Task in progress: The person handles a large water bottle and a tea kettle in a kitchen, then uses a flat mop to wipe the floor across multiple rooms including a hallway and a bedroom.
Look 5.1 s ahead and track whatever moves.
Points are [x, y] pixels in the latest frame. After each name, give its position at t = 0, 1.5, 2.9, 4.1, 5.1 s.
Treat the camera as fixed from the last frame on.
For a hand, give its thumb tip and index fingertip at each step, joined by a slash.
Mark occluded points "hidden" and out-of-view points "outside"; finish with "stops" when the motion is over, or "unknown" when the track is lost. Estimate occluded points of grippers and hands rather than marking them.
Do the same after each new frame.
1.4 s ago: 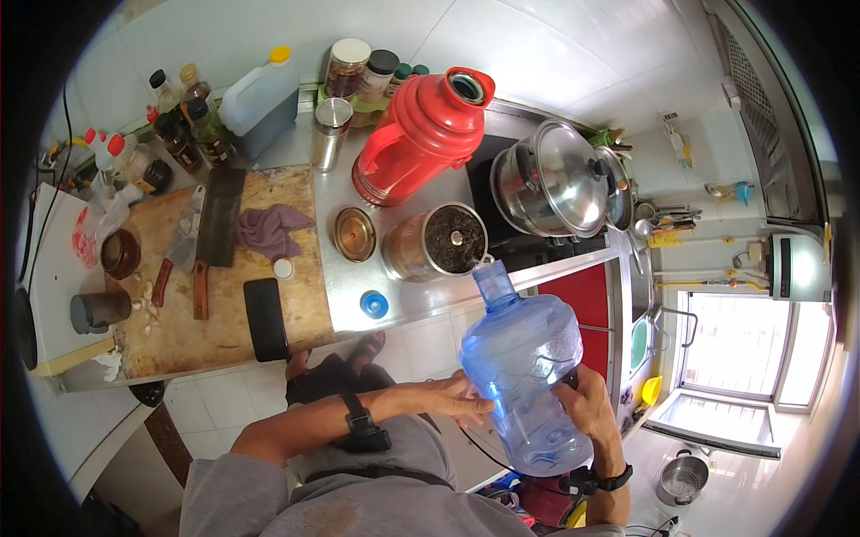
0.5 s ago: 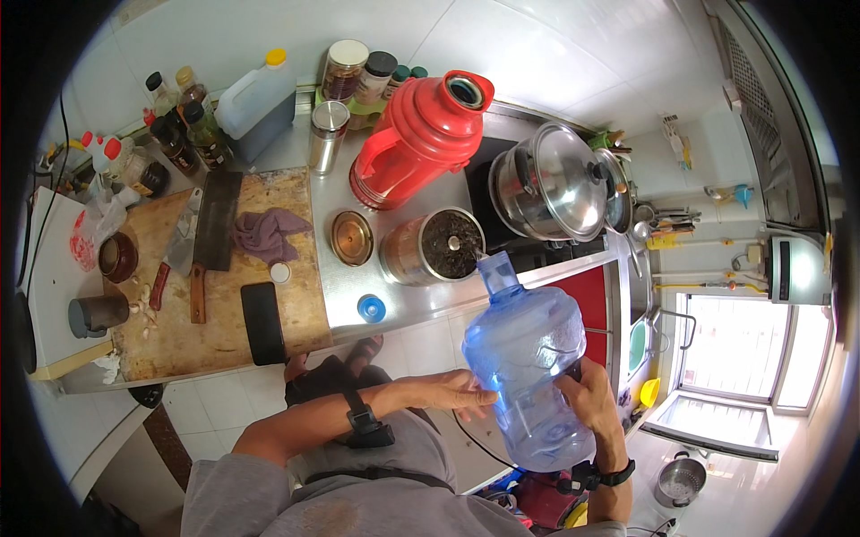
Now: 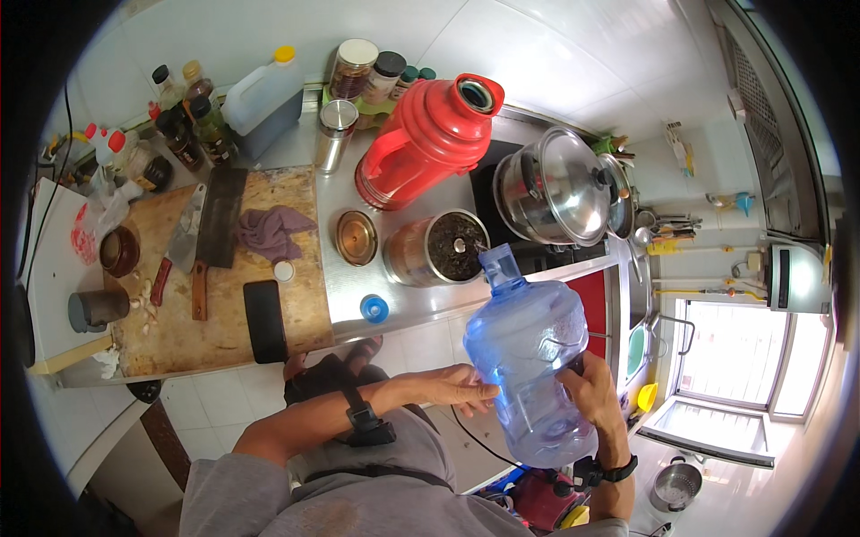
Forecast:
large blue water bottle: [529, 361] [522, 365] [522, 380] [534, 371] [536, 362]
left hand: [496, 385]/[499, 390] [490, 394]/[494, 393] [492, 410]/[495, 404] [502, 399]/[496, 403] [502, 386]/[500, 397]
right hand: [563, 370]/[567, 370] [559, 373]/[565, 370] [560, 392]/[567, 392] [568, 380]/[574, 381] [569, 367]/[578, 368]

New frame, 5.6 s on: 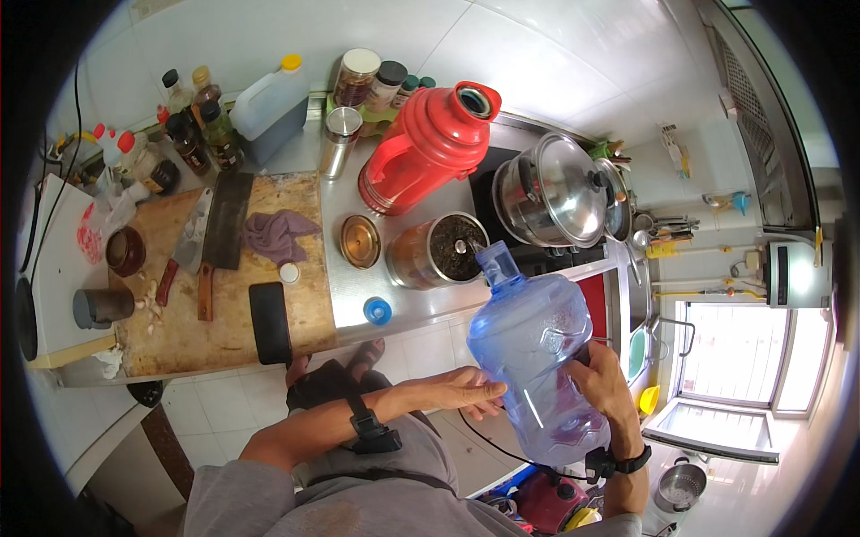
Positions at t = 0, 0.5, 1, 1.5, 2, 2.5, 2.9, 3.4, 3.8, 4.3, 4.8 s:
large blue water bottle: [536, 357] [536, 356] [534, 357] [531, 360] [527, 356] [516, 355] [471, 396] [424, 427] [407, 433] [402, 421] [396, 424]
right hand: [572, 361]/[576, 365] [571, 360]/[578, 365] [571, 362]/[575, 364] [566, 365]/[574, 365] [562, 374]/[569, 374] [527, 408]/[529, 389] [466, 442]/[474, 427] [414, 456]/[420, 444] [383, 459]/[393, 454] [277, 452]/[304, 454] [274, 444]/[301, 452]

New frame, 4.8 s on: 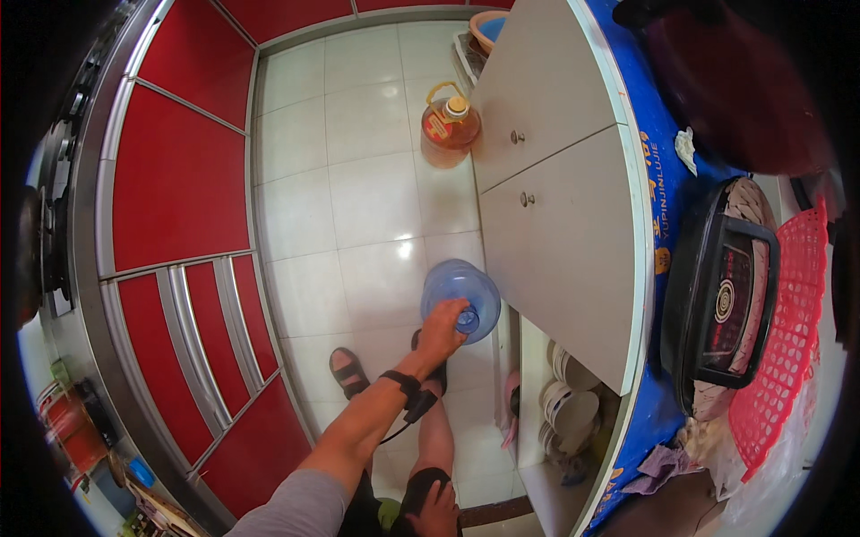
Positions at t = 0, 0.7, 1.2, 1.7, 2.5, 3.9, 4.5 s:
blue bottle cap: [141, 473] [141, 473] [141, 473] [149, 473] [471, 397] [492, 315] hidden
left hand: [462, 327]/[465, 300] [410, 412]/[409, 409] [250, 523]/[270, 528] outside outside [307, 522]/outside outside/[188, 536]
right hand: [408, 516]/[438, 484] [442, 486]/[456, 442] [284, 456]/[272, 433] [172, 472]/[139, 444] [468, 398]/[481, 371] [505, 300]/[495, 322] [354, 393]/[354, 376]

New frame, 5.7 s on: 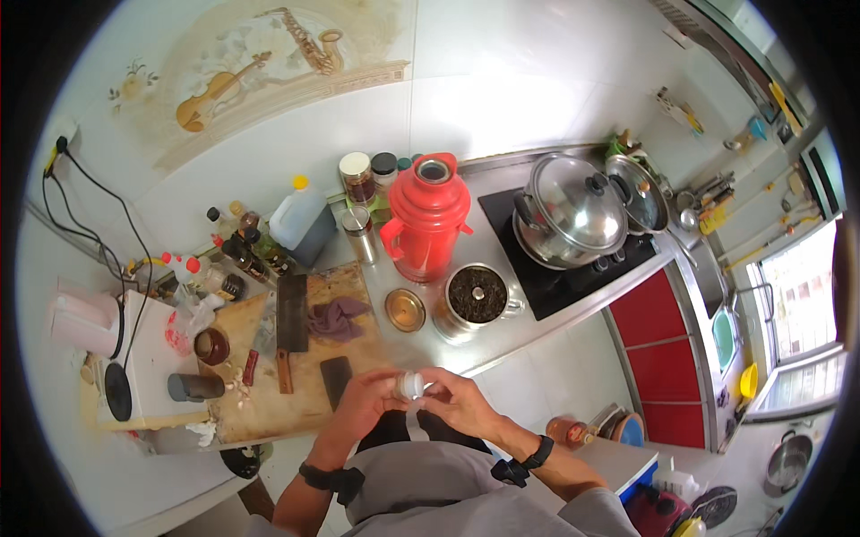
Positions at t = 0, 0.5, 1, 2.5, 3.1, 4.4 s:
white thermos stopper: [410, 385] [477, 213] [433, 167] stops
round metal kettle lid: [404, 310] [404, 310] [404, 310] [423, 366] [498, 322] [473, 293]
left hand: [387, 375]/[401, 368] [380, 385]/[399, 373] [328, 404]/[344, 394] [390, 376]/[407, 374] [391, 386]/[406, 395] [359, 396]/[370, 405]
right hand: [421, 402]/[416, 372] [481, 228]/[484, 199] [436, 172]/[444, 156] [444, 364]/[431, 354] [507, 326]/[509, 312] [481, 294]/[483, 280]

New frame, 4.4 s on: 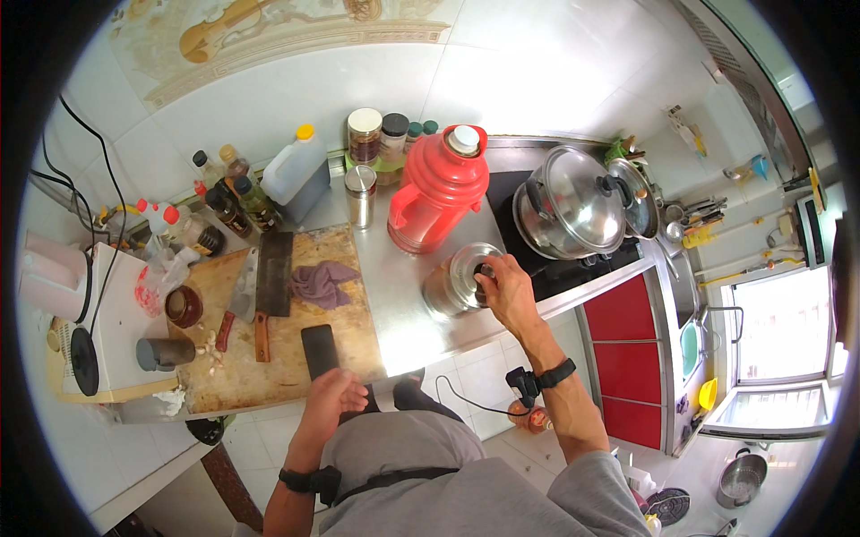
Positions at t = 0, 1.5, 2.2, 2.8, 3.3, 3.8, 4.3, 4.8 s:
round metal kettle lid: [476, 273] [498, 284] [282, 339] hidden hidden hidden hidden hidden
glass tea kettle: [460, 282] [478, 298] [236, 395] [52, 393] [49, 375] [48, 376] [52, 360] [52, 363]
left hand: [346, 369]/[356, 379] [329, 435]/[342, 435] [249, 473]/[266, 477] [226, 507]/[239, 514] [218, 512]/[232, 516] [187, 504]/[200, 510] [138, 468]/[148, 466] [87, 399]/[77, 377]
right hand: [482, 274]/[486, 260] [507, 318]/[511, 321] [344, 410]/[361, 416] [59, 372]/[63, 374] [54, 350]/[55, 351] [52, 348]/[51, 349] [63, 340]/[63, 327] [112, 388]/[96, 345]

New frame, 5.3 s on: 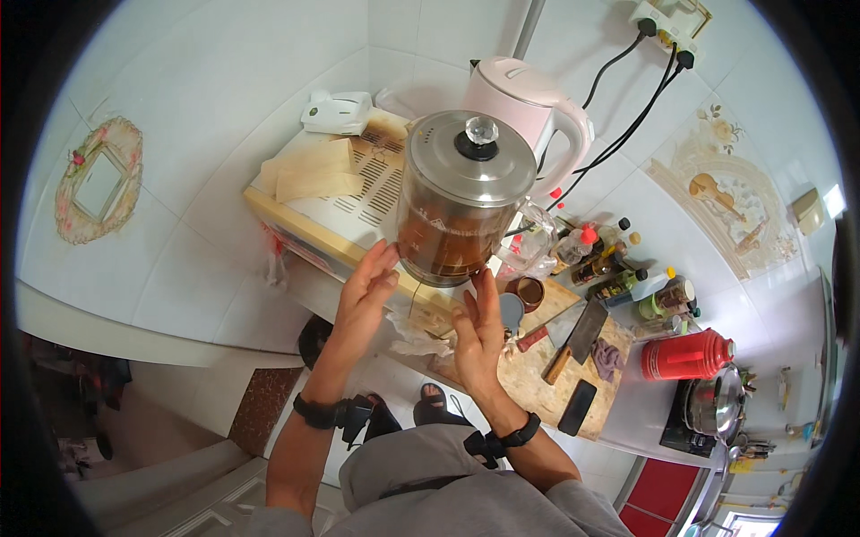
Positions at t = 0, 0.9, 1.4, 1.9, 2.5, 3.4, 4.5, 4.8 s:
left hand: [392, 272]/[384, 239] [192, 312]/[164, 281] [114, 222]/[92, 197] [288, 399]/[288, 393] [350, 449]/[352, 466] [285, 462]/[289, 476] [284, 469]/[289, 474] [253, 463]/[261, 469]
right hand: [461, 312]/[488, 267] [429, 410]/[425, 395] [422, 412]/[421, 395] [413, 440]/[404, 431] [515, 407]/[515, 400] [555, 411]/[586, 409] [363, 429]/[370, 422] [332, 420]/[343, 417]

